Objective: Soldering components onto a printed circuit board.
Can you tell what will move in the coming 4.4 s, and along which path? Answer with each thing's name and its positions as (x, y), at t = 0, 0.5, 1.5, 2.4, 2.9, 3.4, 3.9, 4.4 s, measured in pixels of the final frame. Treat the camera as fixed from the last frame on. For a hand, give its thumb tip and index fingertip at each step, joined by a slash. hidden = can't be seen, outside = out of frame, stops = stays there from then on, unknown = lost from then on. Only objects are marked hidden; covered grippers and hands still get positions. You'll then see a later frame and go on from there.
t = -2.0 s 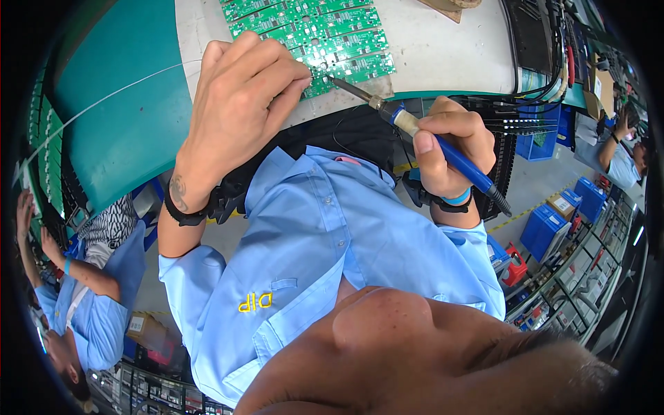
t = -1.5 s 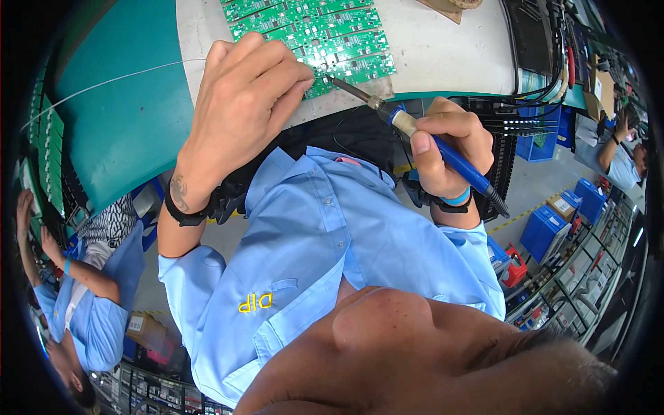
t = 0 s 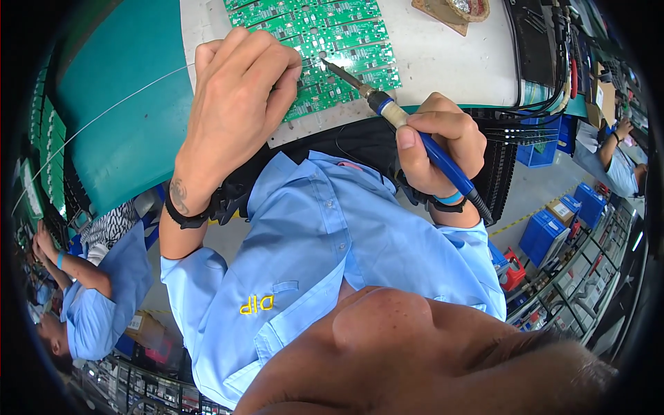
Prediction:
blue-handled soldering iron: (407, 124) (403, 125) (416, 125) (416, 123) (414, 123) (414, 124) (432, 121) (427, 111)
thin silver solder wire: (147, 85) (150, 77) (148, 82) (156, 48) (156, 50) (161, 44) (138, 42) (148, 17)
left hand: (289, 73)/(293, 68) (294, 73)/(297, 67) (294, 69)/(293, 66) (296, 65)/(295, 60) (300, 65)/(300, 59) (298, 67)/(297, 62) (254, 23)/(257, 23) (304, 33)/(292, 22)
right hand: (398, 124)/(415, 118) (393, 127)/(410, 121) (407, 131)/(425, 122) (413, 129)/(426, 118) (410, 127)/(424, 116) (409, 129)/(422, 118) (435, 125)/(452, 118) (421, 126)/(435, 114)

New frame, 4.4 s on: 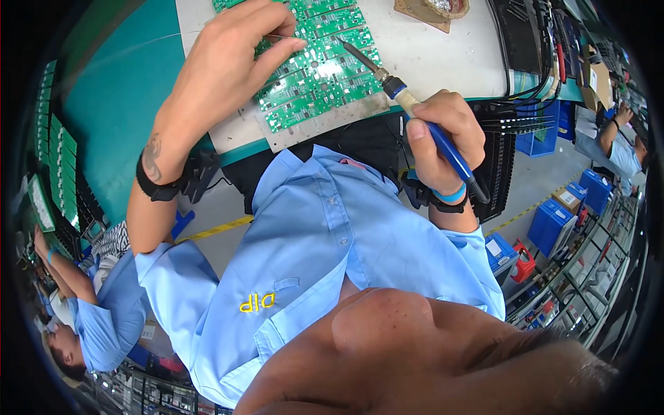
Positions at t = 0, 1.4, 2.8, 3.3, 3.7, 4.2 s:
blue-handled soldering iron: (413, 108) (391, 117) (397, 118) (401, 119) (390, 109) (385, 105)
thin silver solder wire: (150, 39) (155, 55) (159, 50) (158, 51) (151, 56) (152, 62)
left hand: (294, 45)/(282, 36) (290, 66)/(289, 63) (294, 68)/(293, 65) (294, 70)/(291, 65) (281, 61)/(281, 58) (285, 62)/(284, 60)
right hand: (409, 122)/(420, 110) (392, 125)/(398, 110) (397, 126)/(406, 111) (403, 127)/(411, 114) (392, 114)/(399, 100) (388, 112)/(393, 97)

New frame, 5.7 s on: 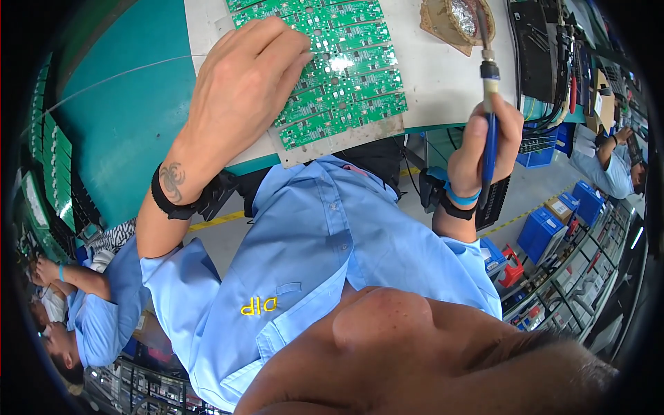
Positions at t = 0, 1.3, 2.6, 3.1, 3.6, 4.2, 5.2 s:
blue-handled soldering iron: (490, 100) (410, 118) (492, 82) (478, 91) (406, 116) stops
thin silver solder wire: (154, 63) (146, 102) (153, 96) (141, 72) (138, 81) (141, 79) (149, 76)
left hand: (299, 60)/(298, 53) (294, 57)/(291, 51) (287, 40)/(286, 36) (294, 49)/(287, 45) (286, 58)/(286, 56) (288, 61)/(290, 56) (298, 62)/(298, 57)
right hand: (467, 111)/(480, 95) (403, 122)/(422, 111) (514, 88)/(495, 94) (507, 104)/(481, 99) (405, 125)/(411, 104) (402, 123)/(408, 102) (401, 127)/(409, 107)

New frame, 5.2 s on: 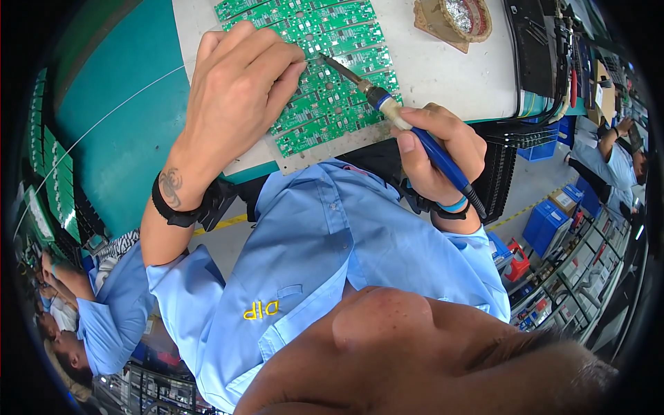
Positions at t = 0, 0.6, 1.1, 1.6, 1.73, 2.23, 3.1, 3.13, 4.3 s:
blue-handled soldering iron: (403, 122) (418, 115) (401, 109) (399, 110) (398, 110) (398, 115) (396, 116) (396, 116) (412, 106)
left hand: (292, 67)/(292, 62) (287, 63)/(285, 55) (282, 60)/(283, 55) (285, 61)/(288, 54) (287, 60)/(292, 54) (292, 61)/(296, 57) (293, 62)/(297, 58) (293, 62)/(297, 58) (275, 45)/(277, 39)
right hand: (399, 129)/(407, 109) (416, 122)/(421, 102) (394, 116)/(401, 95) (391, 120)/(397, 98) (391, 121)/(397, 99) (396, 121)/(401, 102) (395, 122)/(401, 105) (395, 121)/(401, 105) (412, 113)/(417, 91)

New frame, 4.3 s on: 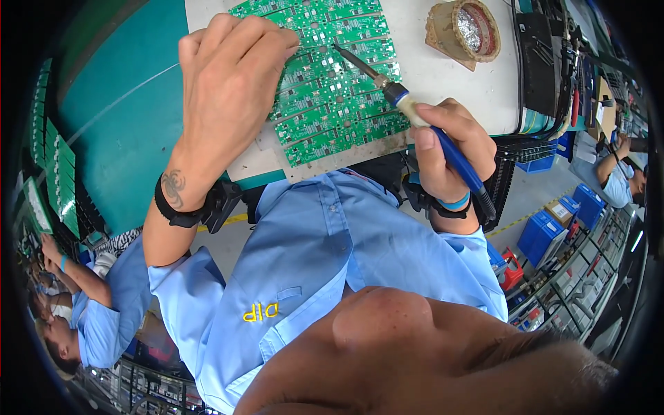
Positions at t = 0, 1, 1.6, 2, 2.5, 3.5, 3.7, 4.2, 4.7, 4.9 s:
blue-handled soldering iron: (417, 117) (408, 108) (408, 109) (409, 113) (413, 110) (409, 116) (411, 116) (504, 116) (471, 116) (444, 107)
thin silver solder wire: (143, 84) (154, 67) (158, 60) (158, 54) (155, 61) (161, 59) (160, 60) (110, 57) (119, 56) (124, 56)
left hand: (286, 50)/(289, 43) (304, 50)/(306, 42) (311, 51)/(313, 43) (311, 50)/(312, 42) (296, 49)/(301, 43) (310, 55)/(313, 46) (307, 55)/(311, 47) (226, 4)/(222, 1) (270, 18)/(261, 12) (280, 12)/(279, 4)
right hand: (416, 124)/(422, 103) (408, 111)/(410, 90) (407, 112)/(411, 94) (408, 116)/(412, 97) (412, 113)/(415, 94) (402, 116)/(407, 96) (405, 117)/(414, 95) (485, 135)/(496, 111) (473, 127)/(473, 98) (443, 109)/(445, 85)

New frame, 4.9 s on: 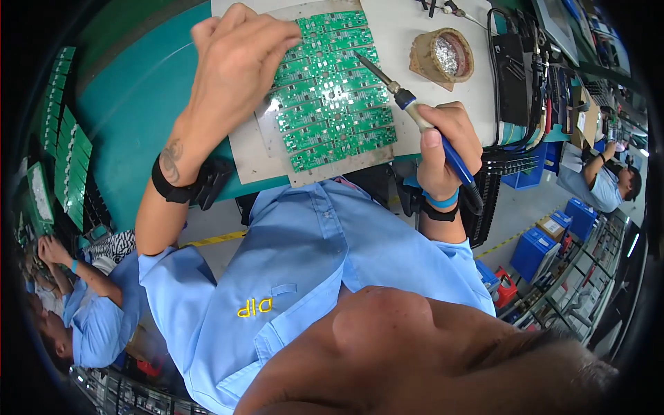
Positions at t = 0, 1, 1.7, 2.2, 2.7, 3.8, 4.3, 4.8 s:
blue-handled soldering iron: (423, 121) (393, 115) (389, 115) (388, 115) (390, 119) (394, 116) stops
thin silver solder wire: (156, 60) (167, 76) (171, 76) (174, 73) (175, 76) (177, 69) (175, 76) (175, 76)
left hand: (290, 40)/(290, 33) (291, 66)/(291, 60) (296, 69)/(297, 62) (299, 69)/(300, 64) (303, 72)/(303, 68) (307, 73)/(305, 69) (304, 67)/(302, 62) (301, 68)/(301, 64)
right hand: (423, 124)/(424, 103) (390, 116)/(397, 105) (387, 120)/(392, 107) (385, 120)/(391, 107) (385, 124)/(393, 108) (392, 117)/(397, 106) (394, 118)/(402, 103) (393, 112)/(398, 101)

